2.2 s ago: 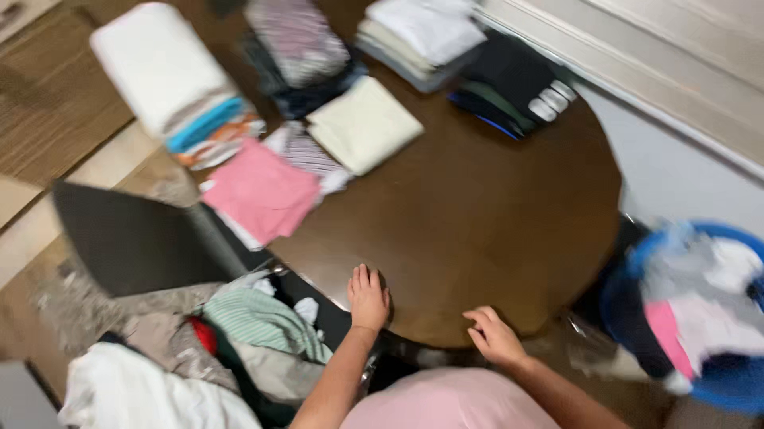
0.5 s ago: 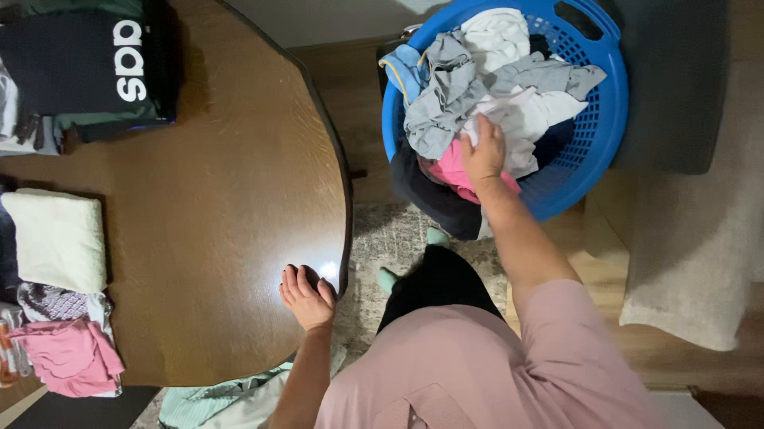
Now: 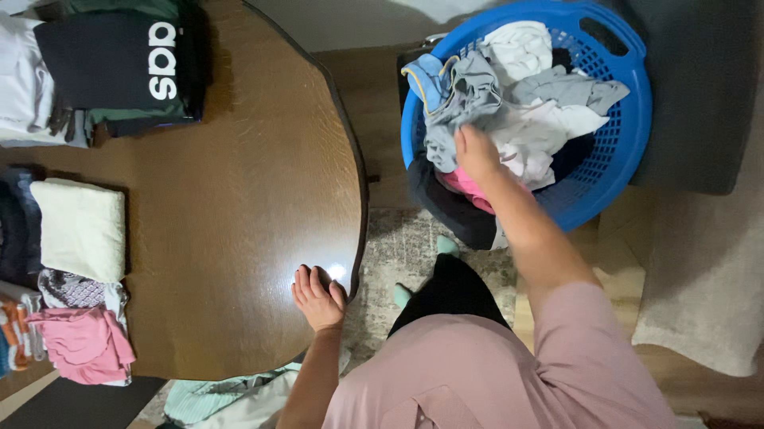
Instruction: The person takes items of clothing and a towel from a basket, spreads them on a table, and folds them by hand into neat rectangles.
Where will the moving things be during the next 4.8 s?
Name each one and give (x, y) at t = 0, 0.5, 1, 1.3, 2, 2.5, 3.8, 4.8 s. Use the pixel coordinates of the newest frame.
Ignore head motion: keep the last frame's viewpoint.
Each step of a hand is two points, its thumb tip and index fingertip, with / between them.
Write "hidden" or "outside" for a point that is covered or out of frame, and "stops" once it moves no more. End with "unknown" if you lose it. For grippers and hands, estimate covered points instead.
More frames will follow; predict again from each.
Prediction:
white towel: (519, 48) (519, 48) (519, 48) (504, 47) (558, 51) outside outside (165, 354)
light gray garment: (463, 101) (481, 144) (472, 141) (481, 146) stops
left hand: (333, 283)/(314, 267) (332, 283)/(311, 269) (364, 253)/(340, 233) (361, 249)/(339, 230) (359, 247)/(335, 228) (358, 252)/(333, 229) outside outside
right hand: (452, 135)/(459, 142) (531, 195)/(531, 198) (505, 139)/(522, 132) (500, 62)/(537, 36) (589, 53)/(597, 38) outside (224, 300)/(212, 291) (324, 141)/(334, 134)

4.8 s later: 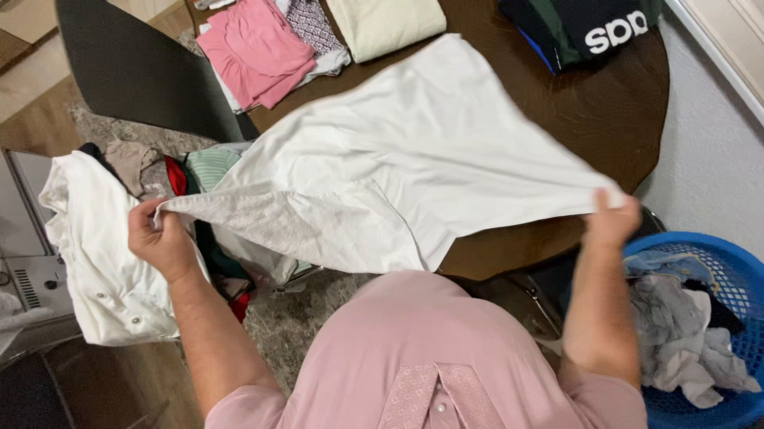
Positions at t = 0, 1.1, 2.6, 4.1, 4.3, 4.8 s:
white towel: (394, 161) (454, 174) (492, 219) (494, 124) (499, 89) (449, 177)
left hand: (169, 213)/(167, 201) (394, 201)/(402, 183) (505, 231)/(530, 198) (283, 33)/(295, 13) (222, 50)/(223, 31) (339, 266)/(345, 257)
right hand: (599, 191)/(612, 196) (629, 207)/(640, 208) (600, 279)/(586, 271) outside outside (580, 230)/(584, 224)

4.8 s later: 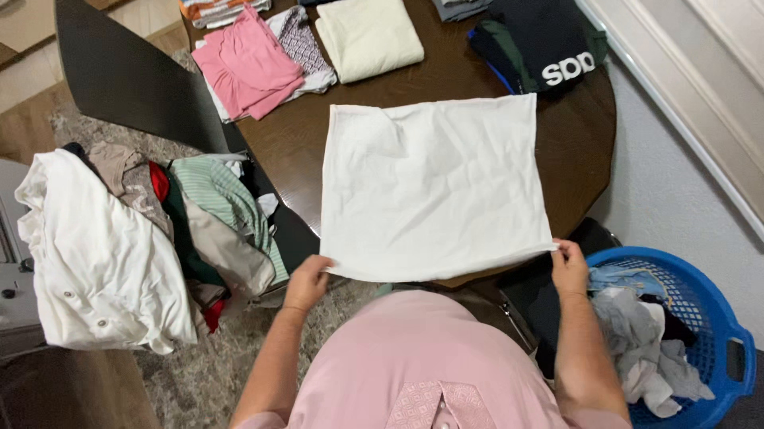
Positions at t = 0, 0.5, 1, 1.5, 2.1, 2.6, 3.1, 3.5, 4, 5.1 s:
white towel: (434, 188) (431, 195) (422, 200) (431, 197) (419, 190) (419, 187) (416, 182) (413, 186) (418, 193) (435, 211)
left hand: (325, 272)/(333, 264) (321, 258)/(327, 247) (333, 127)/(323, 133) (313, 124)/(315, 129) (308, 129)/(303, 127) (391, 140)/(388, 122) (394, 185)/(390, 159) (322, 209)/(302, 189) (331, 249)/(321, 248) (473, 304)/(452, 270)
right hand: (555, 243)/(558, 238) (548, 263)/(547, 257) (525, 132)/(536, 135) (543, 124)/(546, 122) (435, 138)/(446, 112) (408, 143)/(412, 118) (431, 186)/(445, 158) (510, 222)/(535, 203) (519, 257)/(525, 264) (524, 256)/(521, 249)

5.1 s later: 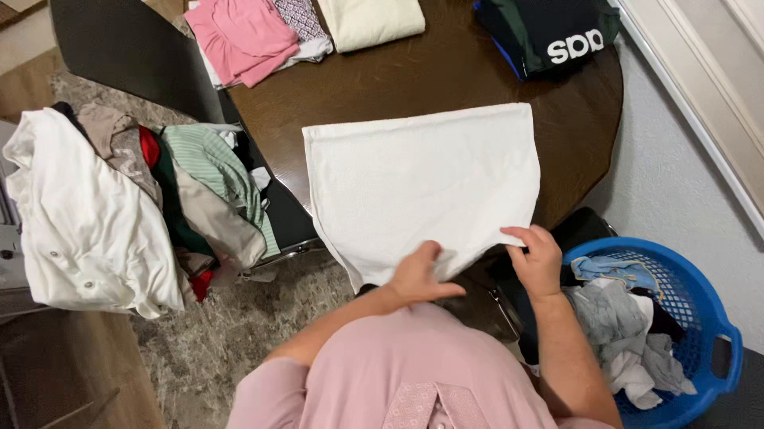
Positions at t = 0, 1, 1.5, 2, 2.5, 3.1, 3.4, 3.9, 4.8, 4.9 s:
white towel: (421, 191) (430, 191) (429, 180) (426, 169) (428, 166) (430, 178) (433, 177) (475, 164) (501, 166) (500, 171)
left hand: (454, 285)/(436, 251) (305, 246)/(307, 237) (321, 156)/(316, 158) (314, 163)/(306, 157) (378, 172)/(374, 142) (322, 197)/(305, 198) (336, 203)/(323, 193) (449, 172)/(428, 151) (465, 244)/(477, 204) (469, 247)/(477, 209)
right hand: (508, 240)/(505, 232) (575, 221)/(584, 214) (537, 144)/(540, 149) (537, 159)/(549, 154) (428, 170)/(441, 138) (435, 200)/(447, 171) (408, 215)/(415, 190) (422, 242)/(460, 194) (542, 197)/(546, 194) (539, 202)/(547, 201)

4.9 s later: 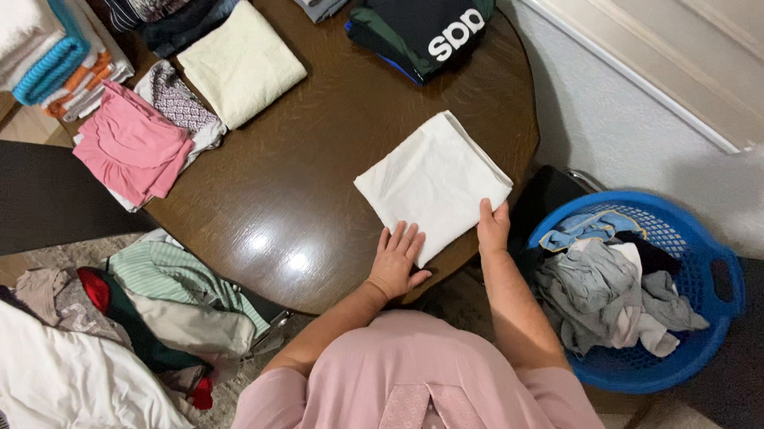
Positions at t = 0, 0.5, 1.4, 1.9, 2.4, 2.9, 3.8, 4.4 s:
white towel: (434, 185) (447, 189) (391, 215) (378, 195) (379, 193) (371, 188) (365, 146) (349, 158)
cream folded towel: (241, 63) (241, 63) (241, 63) (241, 63) (243, 69) (304, 89) (374, 204) (361, 214)
left hand: (430, 277)/(423, 236) (386, 190)/(378, 181) (348, 258)/(344, 258) (300, 155)/(281, 134) (274, 100)/(272, 86) (304, 133)/(307, 111) (351, 241)/(344, 219) (336, 227)/(329, 220)
right hand: (486, 199)/(494, 192) (508, 184)/(512, 176) (394, 246)/(399, 215) (382, 233)/(389, 196) (379, 228)/(387, 193) (395, 201)/(401, 172) (417, 217)/(437, 196) (394, 200)/(417, 199)

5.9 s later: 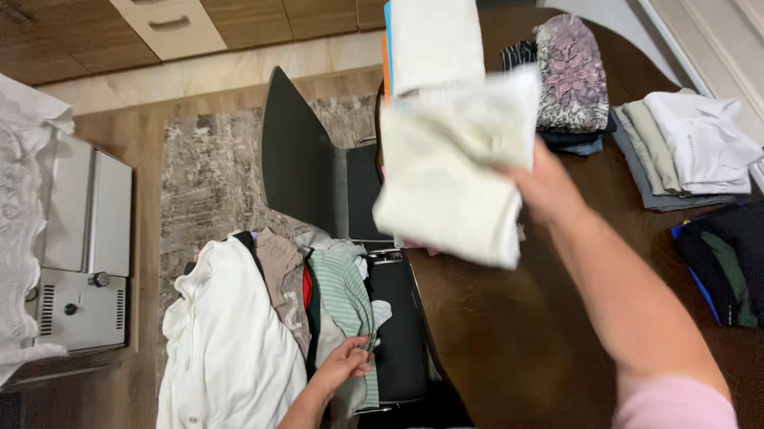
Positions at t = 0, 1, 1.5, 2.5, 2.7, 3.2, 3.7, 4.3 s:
white towel: (495, 101) (460, 78) (456, 64) (451, 73) (451, 73) (451, 73) hidden hidden
cream folded towel: (451, 176) (447, 47) (446, 28) (450, 30) (450, 30) (450, 30) hidden hidden
left hand: (366, 350)/(369, 340) (378, 362)/(381, 355) (379, 376)/(381, 369) (377, 372)/(378, 370) (382, 372)/(381, 370) outside/(496, 425) outside outside
right hand: (489, 162)/(502, 128) (463, 52)/(465, 59) (458, 31)/(445, 41) (456, 273)/(456, 289) (493, 379)/(493, 406) outside outside outside

